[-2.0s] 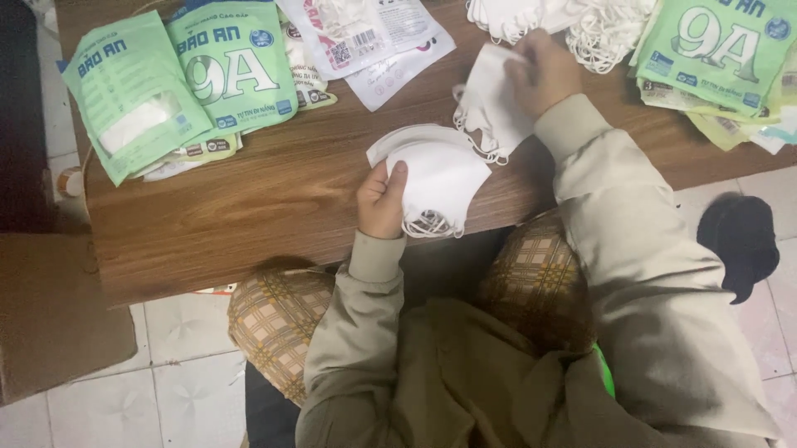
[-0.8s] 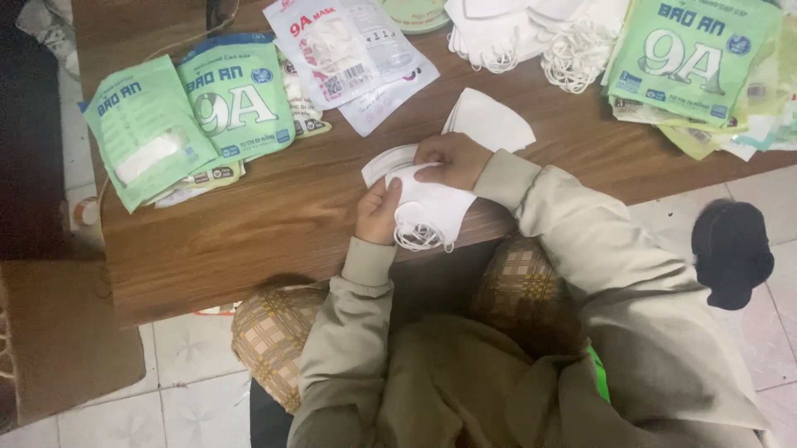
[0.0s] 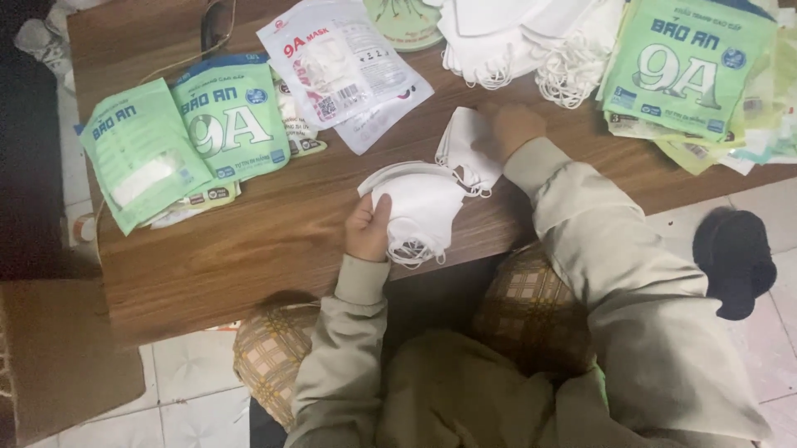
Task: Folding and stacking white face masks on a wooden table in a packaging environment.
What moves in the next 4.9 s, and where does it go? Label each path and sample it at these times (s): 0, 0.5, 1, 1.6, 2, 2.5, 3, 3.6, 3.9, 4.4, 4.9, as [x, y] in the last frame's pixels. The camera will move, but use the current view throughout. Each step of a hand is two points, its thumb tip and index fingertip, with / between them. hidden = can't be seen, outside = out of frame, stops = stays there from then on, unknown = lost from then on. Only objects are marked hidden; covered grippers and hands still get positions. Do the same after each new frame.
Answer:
white face mask: [477, 144] [476, 135] [435, 199] hidden hidden hidden hidden hidden hidden hidden hidden
right hand: [480, 142]/[481, 108] [484, 103]/[483, 98] [425, 166]/[425, 157] [442, 139]/[445, 129] [470, 144]/[477, 109] [468, 148]/[475, 106] [469, 145]/[480, 113] [473, 145]/[479, 118] [469, 147]/[474, 105] [471, 145]/[471, 105] [470, 147]/[476, 112]

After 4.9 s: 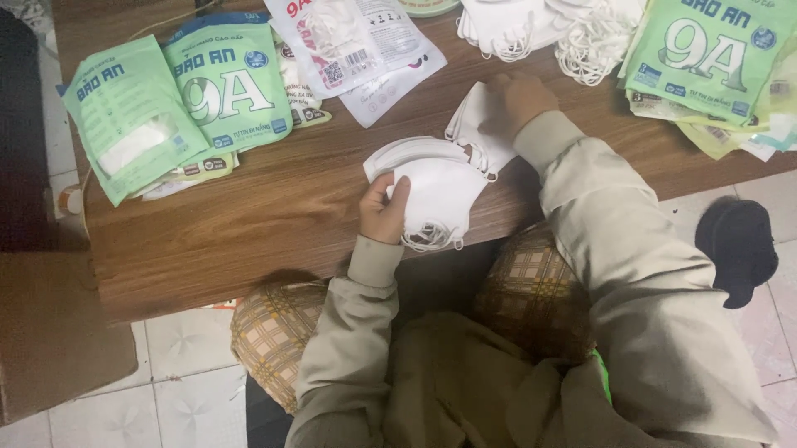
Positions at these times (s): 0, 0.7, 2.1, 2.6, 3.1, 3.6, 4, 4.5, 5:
white face mask: [488, 124] [485, 123] [432, 193] hidden hidden hidden hidden hidden hidden
white face mask: hidden hidden hidden [479, 112] [479, 112] [478, 111] [466, 113] [429, 181] [426, 188]
left hand: [405, 180]/[405, 176] [400, 172]/[400, 170] [397, 178]/[401, 164] [375, 177]/[381, 163] [375, 177]/[383, 165] [377, 177]/[383, 166] [378, 176]/[383, 165] [378, 175]/[388, 165] [377, 173]/[392, 162]
right hand: [482, 127]/[490, 90] [490, 117]/[488, 102] [410, 169]/[414, 161] [473, 118]/[484, 80] [472, 125]/[483, 70] [490, 83]/[491, 73] [480, 68]/[483, 70] [415, 144]/[416, 147] [413, 146]/[410, 144]

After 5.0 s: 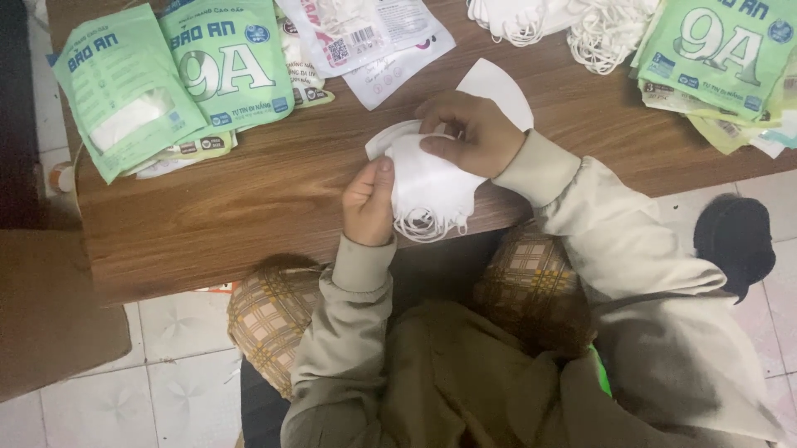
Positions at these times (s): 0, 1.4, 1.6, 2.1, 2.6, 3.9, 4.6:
stack of white face masks: [428, 178] [433, 175] [433, 175] [432, 172] [428, 175] [377, 158] [421, 171]
thick bunch of white face masks: hidden hidden hidden hidden hidden [447, 203] [559, 68]
white face mask: [498, 90] [486, 103] [486, 104] [493, 77] [433, 169] hidden hidden
left hand: [386, 161]/[401, 150] [396, 169]/[395, 150] [395, 170]/[395, 150] [393, 167]/[391, 148] [381, 161]/[389, 150] [334, 162]/[330, 146] [391, 166]/[383, 152]
right hand: [423, 134]/[420, 132] [496, 103]/[498, 84] [495, 99]/[493, 90] [499, 66]/[502, 30] [420, 150]/[423, 139] [418, 184]/[424, 130] [566, 61]/[588, 31]

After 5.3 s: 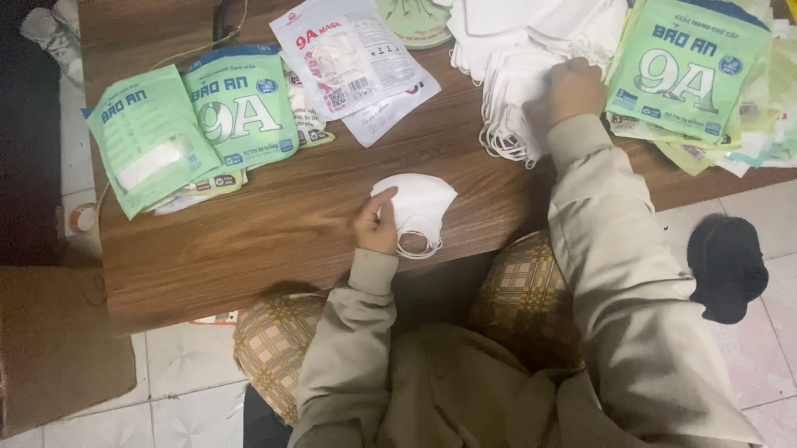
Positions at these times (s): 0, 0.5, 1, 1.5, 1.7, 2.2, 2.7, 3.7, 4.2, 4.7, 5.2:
stack of white face masks: [413, 208] [417, 197] [424, 208] [423, 200] [422, 199] [420, 198] [412, 196] [431, 194] [432, 195] [432, 193] [423, 199]
white face mask: [528, 102] [503, 108] [430, 207] hidden hidden hidden hidden hidden hidden hidden hidden
white face mask: hidden hidden hidden hidden [531, 106] [524, 110] [451, 174] hidden hidden hidden hidden
white face mask: hidden hidden hidden hidden hidden hidden hidden [523, 105] [522, 105] [497, 109] [456, 167]
left hand: [388, 201]/[395, 189] [394, 194]/[395, 182] [396, 189]/[397, 182] [391, 190]/[392, 187] [390, 188]/[392, 185] [389, 188]/[390, 186] [388, 182]/[391, 179] [402, 185]/[401, 181] stops
right hand: [537, 101]/[549, 82] [504, 89]/[506, 85] [412, 180]/[415, 171] [441, 130]/[439, 122] [536, 137]/[540, 105] [531, 115]/[540, 92] [443, 148]/[448, 144] [507, 106]/[515, 106] [526, 114]/[537, 84] [503, 84]/[504, 78] [452, 137]/[450, 122]

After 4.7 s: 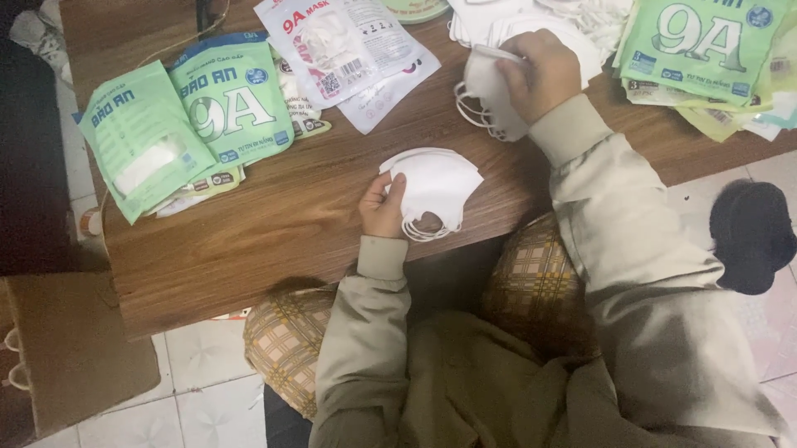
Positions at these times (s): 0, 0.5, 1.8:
white face mask: [498, 90] [456, 158] hidden
right hand: [504, 62]/[504, 55] [450, 126]/[446, 110] [520, 92]/[535, 66]

